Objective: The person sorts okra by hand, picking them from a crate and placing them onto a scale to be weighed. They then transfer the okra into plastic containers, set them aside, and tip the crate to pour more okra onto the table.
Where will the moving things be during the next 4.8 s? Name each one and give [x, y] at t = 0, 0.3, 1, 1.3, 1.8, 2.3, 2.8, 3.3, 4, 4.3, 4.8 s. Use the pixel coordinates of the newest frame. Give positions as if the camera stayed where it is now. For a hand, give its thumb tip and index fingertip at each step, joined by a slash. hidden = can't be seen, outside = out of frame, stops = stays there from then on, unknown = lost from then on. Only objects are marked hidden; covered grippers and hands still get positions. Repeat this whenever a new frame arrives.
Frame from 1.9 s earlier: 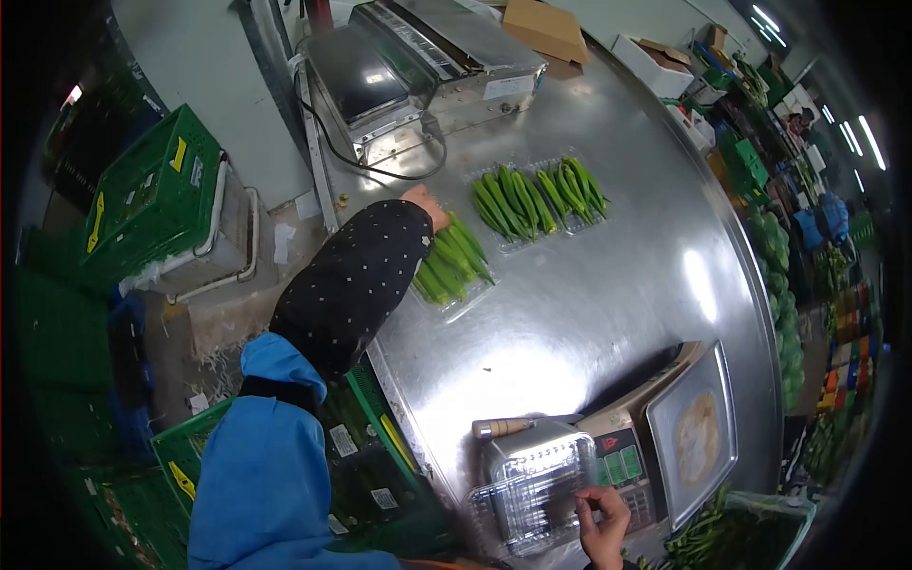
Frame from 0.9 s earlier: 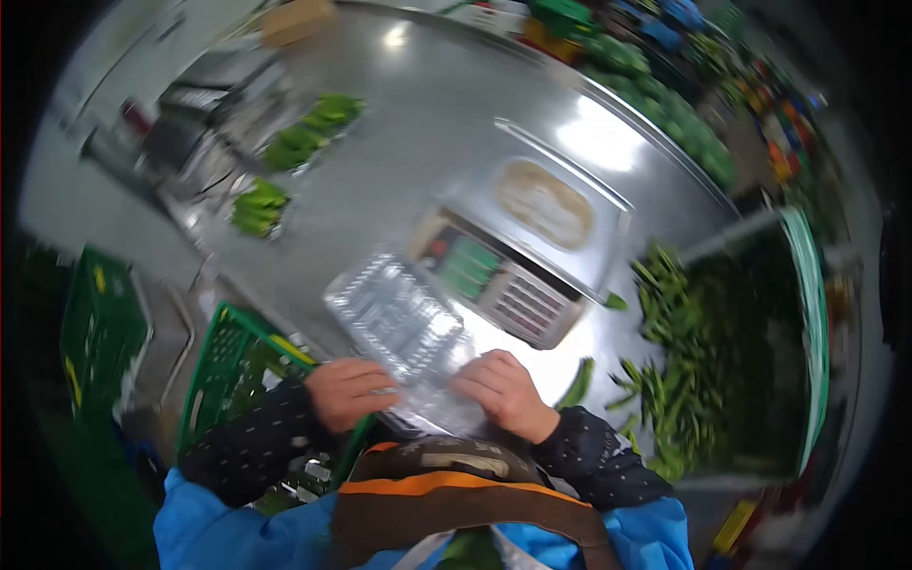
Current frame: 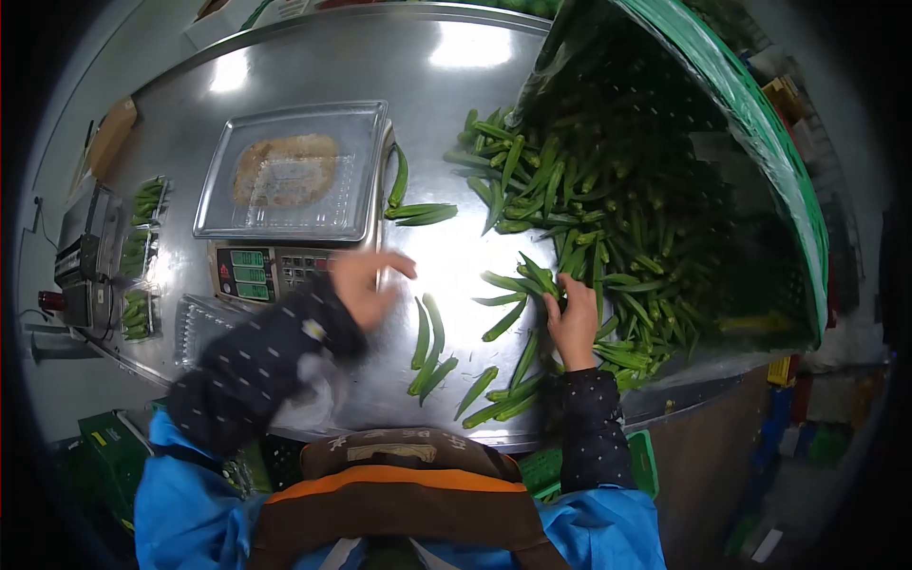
bunch of okra pods: hidden hidden [486, 332] [493, 349] [470, 371] [504, 276] [450, 288] [433, 381] [365, 393] [367, 399] [364, 403]
small handful of okra pods: [539, 278] [547, 293] [547, 295] [528, 336] hidden hidden hidden hidden hidden hidden hidden
few short okra pods: hidden hidden hidden [505, 309] [505, 309] [505, 309] [505, 309] [490, 321] [479, 308] [436, 300] [409, 338]
left hand: [383, 282]/[408, 274] [513, 335]/[515, 317] [507, 323]/[508, 314] [510, 342]/[519, 331] [489, 365]/[491, 355] [492, 297]/[494, 277] [476, 304]/[466, 292] [455, 373]/[456, 360] [375, 382]/[379, 370] [378, 388]/[380, 373] [373, 392]/[377, 381]
right hand: [553, 296]/[563, 279] [572, 312]/[564, 307] [547, 309]/[561, 294] [506, 370]/[515, 360] [555, 323]/[563, 316] [650, 517]/[655, 509] [578, 318]/[586, 307] [507, 316]/[504, 305] [480, 327]/[483, 309] [437, 316]/[449, 304] [429, 338]/[424, 334]

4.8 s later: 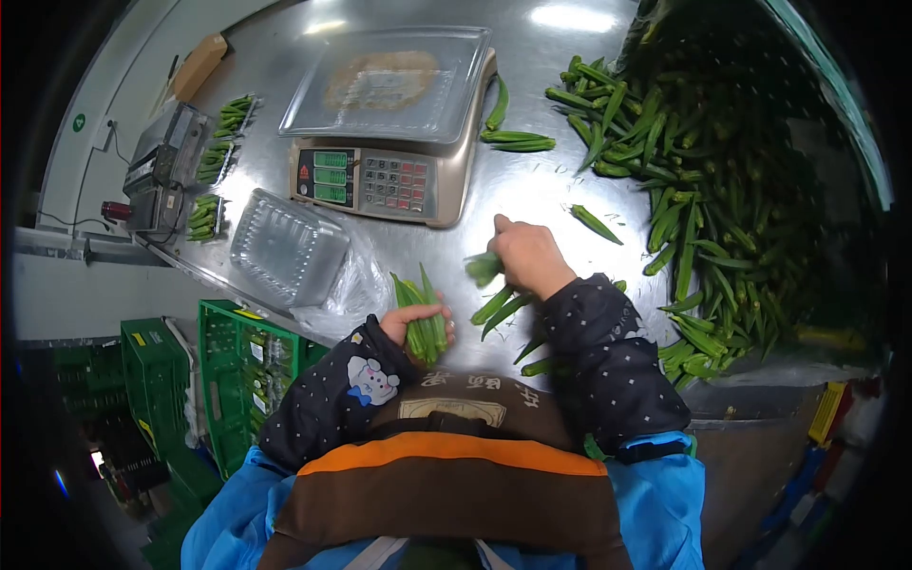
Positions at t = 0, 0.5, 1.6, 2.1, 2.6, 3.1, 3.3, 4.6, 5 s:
bunch of okra pods: [420, 319] [417, 309] [464, 334] [478, 339] [468, 326] [470, 326] [463, 325] [474, 320] [456, 323]
few short okra pods: [484, 266] [689, 455] hidden hidden hidden hidden hidden hidden hidden
left hand: [433, 308]/[440, 297] [429, 302]/[439, 294] [472, 353]/[491, 336] [479, 351]/[510, 330] [478, 325]/[503, 323] [475, 302]/[518, 315] [462, 300]/[503, 311] [467, 273]/[508, 296] [456, 303]/[500, 299]
right hand: [507, 264]/[502, 259] [670, 470]/[680, 446] [599, 384]/[595, 372] [523, 368]/[528, 362] [618, 427]/[636, 417] [626, 378]/[633, 369] [639, 342]/[645, 324] [493, 332]/[504, 327] [660, 365]/[666, 345]

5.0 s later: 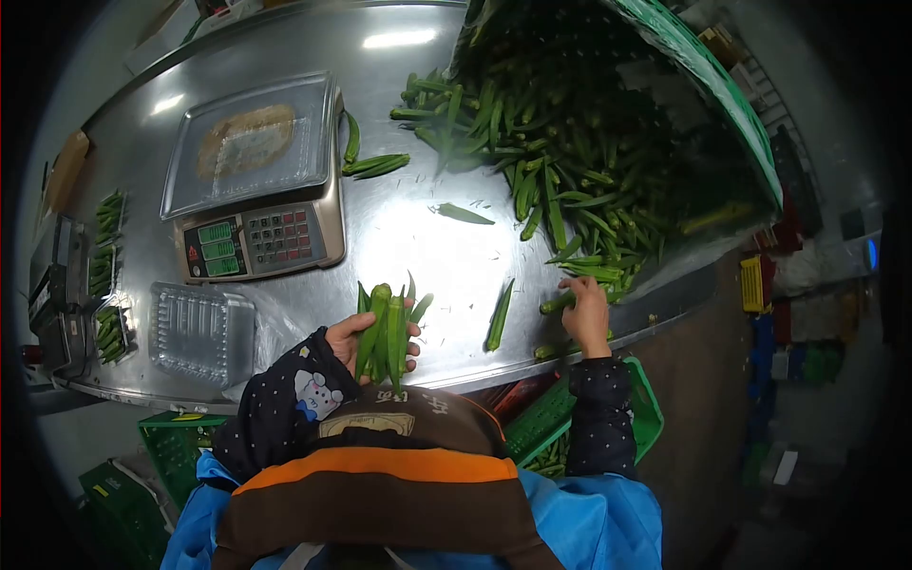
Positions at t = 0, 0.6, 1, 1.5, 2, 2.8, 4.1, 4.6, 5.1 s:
bunch of okra pods: [382, 335] [391, 323] [393, 327] [379, 329] [411, 311] [390, 320] [350, 328] [338, 326] [368, 322]
long okra pod: hidden hidden [593, 272] [536, 247] [442, 306] [407, 323] hidden hidden hidden
few curved okra pods: [369, 161] [369, 161] [369, 161] [369, 161] [369, 161] [369, 161] [366, 163] [388, 206] [653, 408]
left hand: [377, 316]/[409, 302] [400, 330]/[417, 301] [401, 337]/[422, 309] [388, 336]/[402, 309] [428, 321]/[436, 293] [399, 325]/[423, 296] [363, 323]/[370, 306] [350, 321]/[353, 301] [381, 320]/[391, 315]
right hand: [569, 304]/[566, 286] [622, 320]/[609, 312] [594, 287]/[604, 274] [551, 264]/[527, 266] [440, 379]/[437, 355] [423, 382]/[429, 369] [395, 189]/[374, 146] [408, 223]/[400, 213] [655, 415]/[647, 407]

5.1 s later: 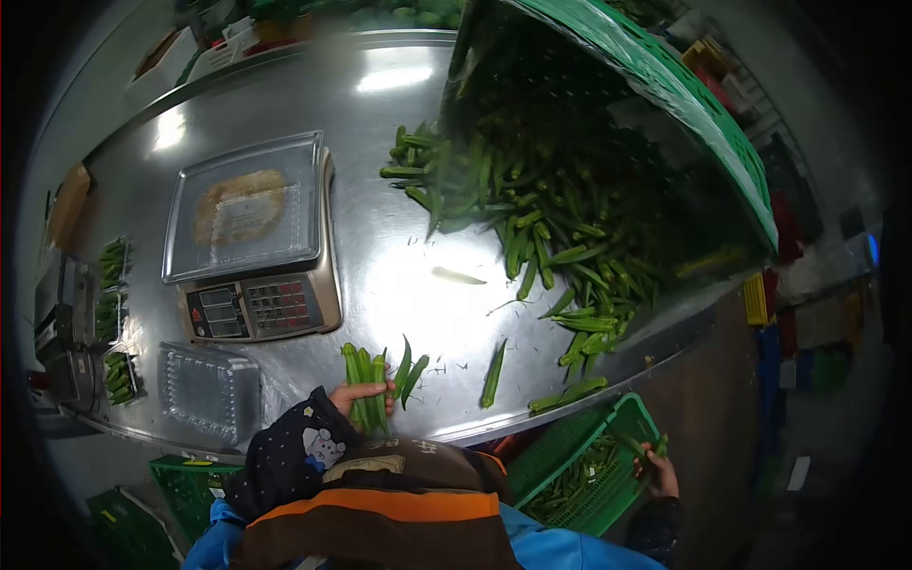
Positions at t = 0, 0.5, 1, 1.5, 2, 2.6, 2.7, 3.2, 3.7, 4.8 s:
green crate with plastic liner: [613, 157] [613, 157] [616, 121] [624, 132] [652, 201] [636, 151] [640, 143] [613, 148] stops
bunch of okra pods: [366, 388] [372, 387] [501, 135] [601, 89] [484, 238] [622, 121] [641, 96] [545, 176] [486, 275] [467, 364]
left hand: [378, 387]/[387, 381] [389, 389]/[392, 370] [519, 137]/[525, 79] [581, 99]/[606, 67] [495, 216]/[495, 179] [613, 134]/[635, 94] [617, 106]/[632, 69] [523, 186]/[548, 152] [458, 304]/[496, 250] [475, 367]/[482, 329]
right hand: [649, 455]/[642, 448] [593, 245]/[609, 214] [784, 134]/[783, 131] [756, 197]/[756, 196] [749, 341]/[785, 328] [779, 254]/[795, 241] [754, 244]/[771, 227] [614, 167]/[622, 167] [509, 288]/[520, 252] [532, 301]/[552, 283]

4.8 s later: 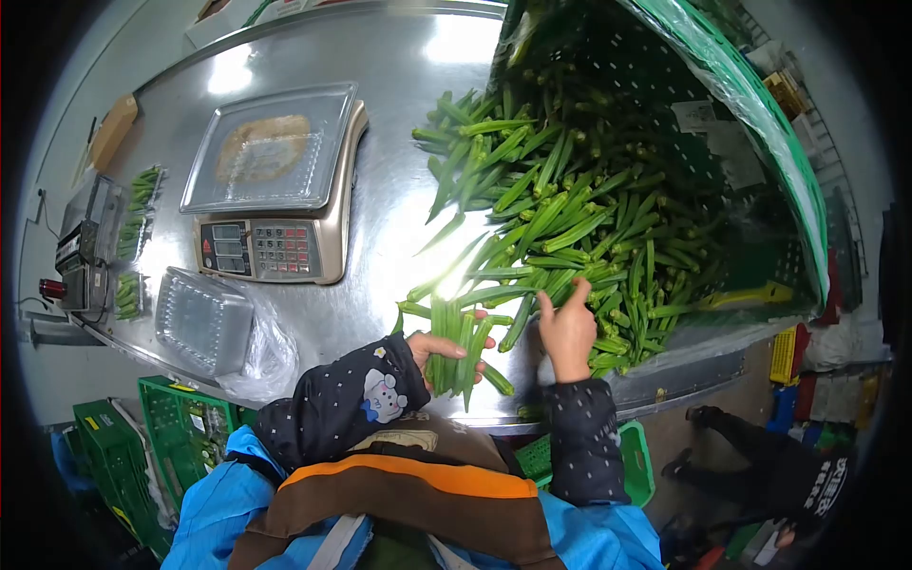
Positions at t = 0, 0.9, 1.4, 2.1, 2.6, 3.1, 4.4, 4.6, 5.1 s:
bunch of okra pods: [455, 351] [361, 356] [330, 368] [335, 372] [319, 369] [246, 358] [230, 132] [274, 157] [257, 156]
left hand: [460, 355]/[482, 315] [362, 359]/[400, 319] [328, 365]/[374, 341] [338, 366]/[371, 362] [323, 373]/[353, 352] [245, 361]/[284, 315] [228, 146]/[232, 104] [274, 192]/[286, 129] [246, 188]/[249, 134]
right hand: [546, 298]/[573, 282] [379, 408]/[381, 375] [366, 395]/[382, 367] [546, 512]/[571, 482] [438, 336]/[457, 334] [254, 359]/[255, 319] [243, 343]/[233, 323] [377, 346]/[371, 326] [493, 298]/[478, 273]

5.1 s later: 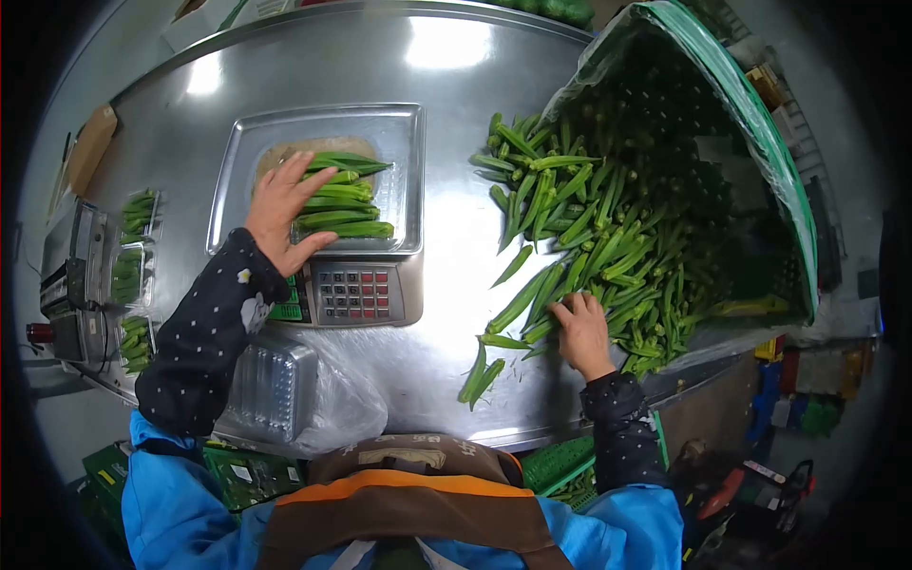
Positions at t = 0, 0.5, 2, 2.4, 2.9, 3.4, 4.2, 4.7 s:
clear plastic tray: [339, 204] [325, 197] [334, 196] [332, 178] [246, 190] [185, 204] stops
clear plastic tray: [268, 385] [268, 385] [268, 385] [268, 385] [268, 385] [268, 385] [252, 381] [315, 180]
bunch of okra pods: [342, 198] [315, 196] [336, 195] [325, 179] [240, 191] [183, 204] stops
left hand: [328, 237]/[330, 170] [260, 209]/[267, 150] [274, 214]/[268, 204] [264, 204]/[257, 192] unknown
right hand: [573, 328]/[560, 307] [356, 207]/[347, 167] [546, 312]/[549, 310] [515, 358]/[519, 342] unknown

